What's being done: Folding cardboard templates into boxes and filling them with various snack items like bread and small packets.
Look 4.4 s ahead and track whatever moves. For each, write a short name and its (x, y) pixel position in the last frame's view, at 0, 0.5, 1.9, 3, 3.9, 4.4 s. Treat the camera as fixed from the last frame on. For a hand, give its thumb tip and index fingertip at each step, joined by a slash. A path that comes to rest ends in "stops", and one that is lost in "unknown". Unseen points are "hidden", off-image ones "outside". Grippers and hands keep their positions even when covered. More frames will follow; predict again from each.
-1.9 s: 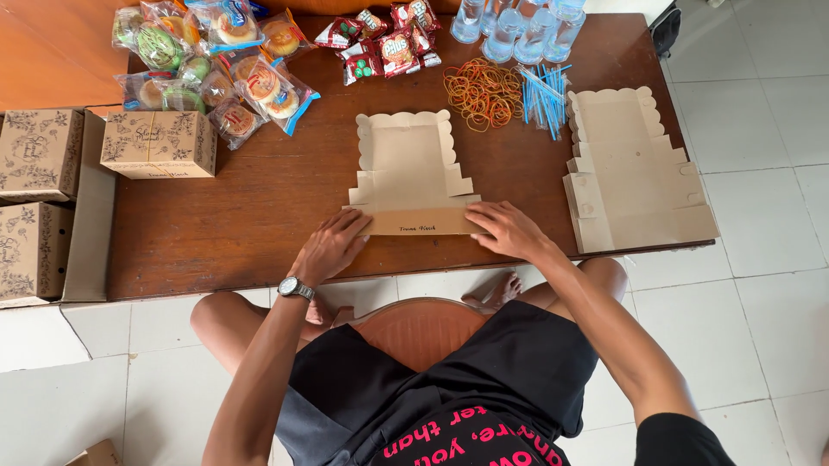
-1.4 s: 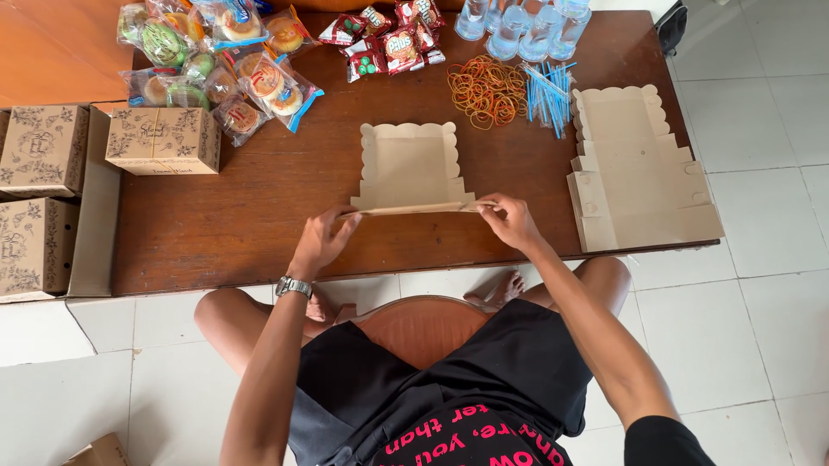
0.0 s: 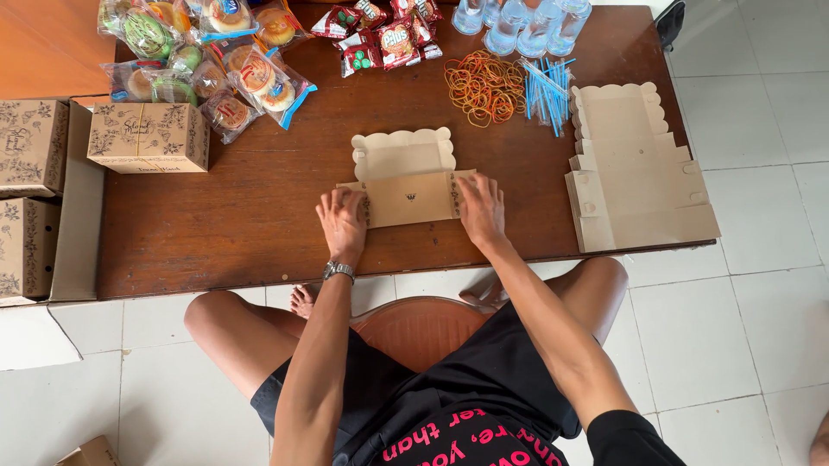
left hand: (353, 204)/(363, 200) (386, 204)/(368, 198) (410, 221)/(379, 195) (376, 226)/(378, 197) (398, 220)/(378, 201) (389, 202)/(393, 160)
right hand: (468, 199)/(459, 184) (464, 203)/(450, 187) (428, 216)/(447, 182) (451, 218)/(447, 189) (442, 214)/(447, 189) (436, 211)/(428, 152)

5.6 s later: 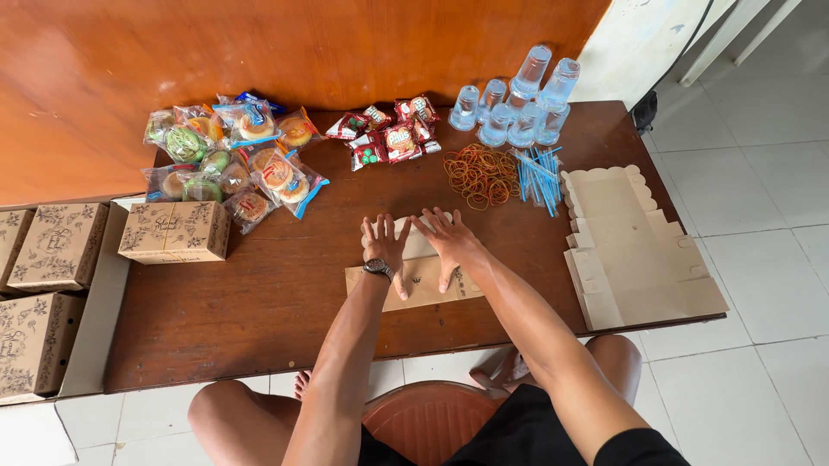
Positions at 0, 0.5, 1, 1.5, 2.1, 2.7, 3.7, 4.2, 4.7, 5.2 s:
left hand: (391, 260)/(412, 219) (393, 267)/(410, 219) (391, 279)/(401, 235) (405, 304)/(399, 241) (395, 263)/(402, 234) (394, 260)/(397, 231) (380, 278)/(366, 251) (396, 290)/(378, 223) (404, 298)/(399, 243) (408, 300)/(399, 252)
right hand: (451, 281)/(411, 217) (452, 288)/(411, 220) (449, 292)/(418, 228) (446, 293)/(425, 240) (442, 270)/(407, 233) (450, 256)/(412, 231) (446, 290)/(457, 227) (442, 292)/(461, 234) (439, 288)/(467, 229) (427, 231)/(426, 224)

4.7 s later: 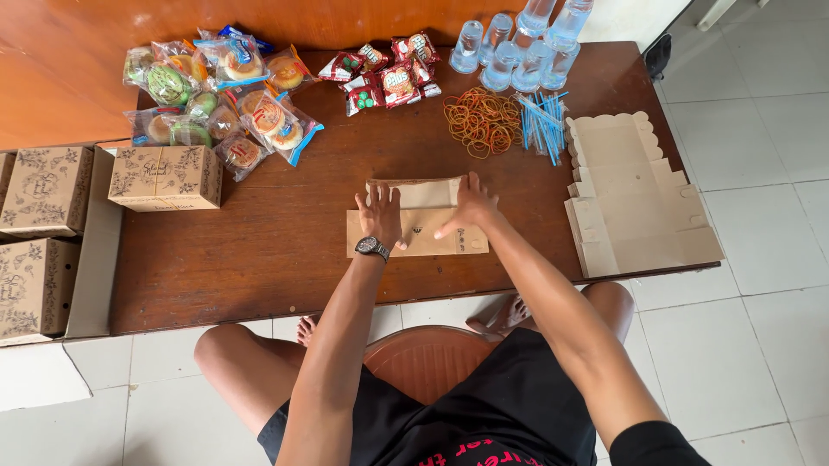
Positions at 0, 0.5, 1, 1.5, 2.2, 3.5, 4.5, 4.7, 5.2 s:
brown cardboard box template: (416, 219) (414, 219) (413, 218) (418, 218) (426, 230) (426, 249) stops
left hand: (400, 248)/(395, 192) (404, 250)/(395, 202) (406, 249)/(395, 207) (392, 232)/(399, 209) (419, 295)/(429, 277) (424, 297)/(426, 278) (416, 245)/(413, 218) stops
right hand: (436, 238)/(465, 178) (424, 181)/(423, 174) (422, 180)/(422, 184) (425, 187)/(422, 177) (425, 171)/(422, 165) (431, 252)/(428, 251) (424, 247)/(414, 213) (422, 248)/(415, 212) (430, 250)/(437, 208)

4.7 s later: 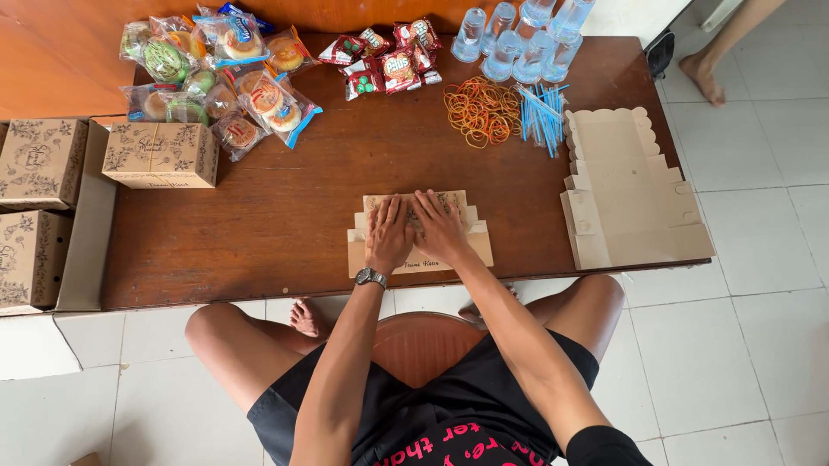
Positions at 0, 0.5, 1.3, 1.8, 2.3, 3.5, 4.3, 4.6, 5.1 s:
left hand: (408, 227)/(406, 203) (408, 229)/(403, 201) (408, 228)/(379, 196) (451, 219)/(437, 198) (391, 218)/(375, 197) (389, 222)/(372, 198) (398, 245)/(390, 236) (402, 266)/(402, 259) (397, 271)/(399, 259)
right hand: (416, 235)/(411, 200) (424, 237)/(433, 196) (420, 237)/(446, 194) (436, 240)/(445, 196) (420, 238)/(445, 196) (441, 226)/(450, 195) (426, 255)/(425, 241) (423, 246)/(422, 226) (414, 205)/(413, 180)

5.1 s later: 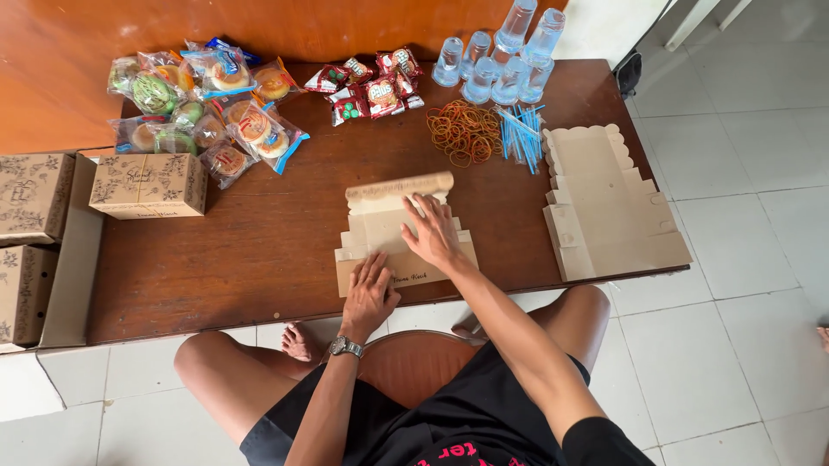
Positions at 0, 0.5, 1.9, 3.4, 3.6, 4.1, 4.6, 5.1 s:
left hand: (390, 290)/(391, 277) (391, 291)/(391, 277) (334, 297)/(329, 290) (352, 244)/(330, 227) (347, 241)/(330, 226) (341, 231)/(338, 227) (349, 234)/(330, 214) (408, 262)/(403, 234)
right hand: (404, 223)/(403, 200) (406, 222)/(404, 202) (465, 291)/(464, 246) (452, 234)/(462, 216) (454, 220)/(466, 215) (456, 230)/(467, 208) (452, 229)/(461, 208) (451, 231)/(453, 214)

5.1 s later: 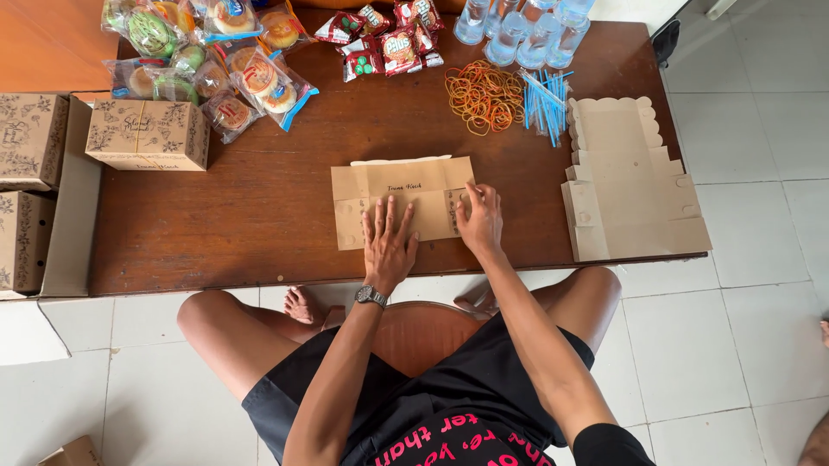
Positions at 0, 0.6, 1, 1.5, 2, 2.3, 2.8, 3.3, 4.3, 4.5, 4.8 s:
left hand: (416, 233)/(412, 204) (416, 234)/(412, 205) (417, 234)/(409, 205) (384, 229)/(370, 200) (384, 230)/(370, 201) (384, 230)/(370, 201) (439, 256)/(436, 230) (358, 258)/(345, 227) (377, 257)/(368, 234) (388, 263)/(385, 240) (369, 263)/(366, 251)
right hand: (462, 204)/(466, 186) (414, 218)/(421, 187) (414, 218)/(422, 186) (413, 216)/(422, 186) (397, 232)/(414, 197) (440, 230)/(455, 197) (447, 230)/(459, 198) (452, 213)/(462, 191) (451, 169)/(452, 148) (451, 144)/(449, 133) (458, 208)/(463, 202)

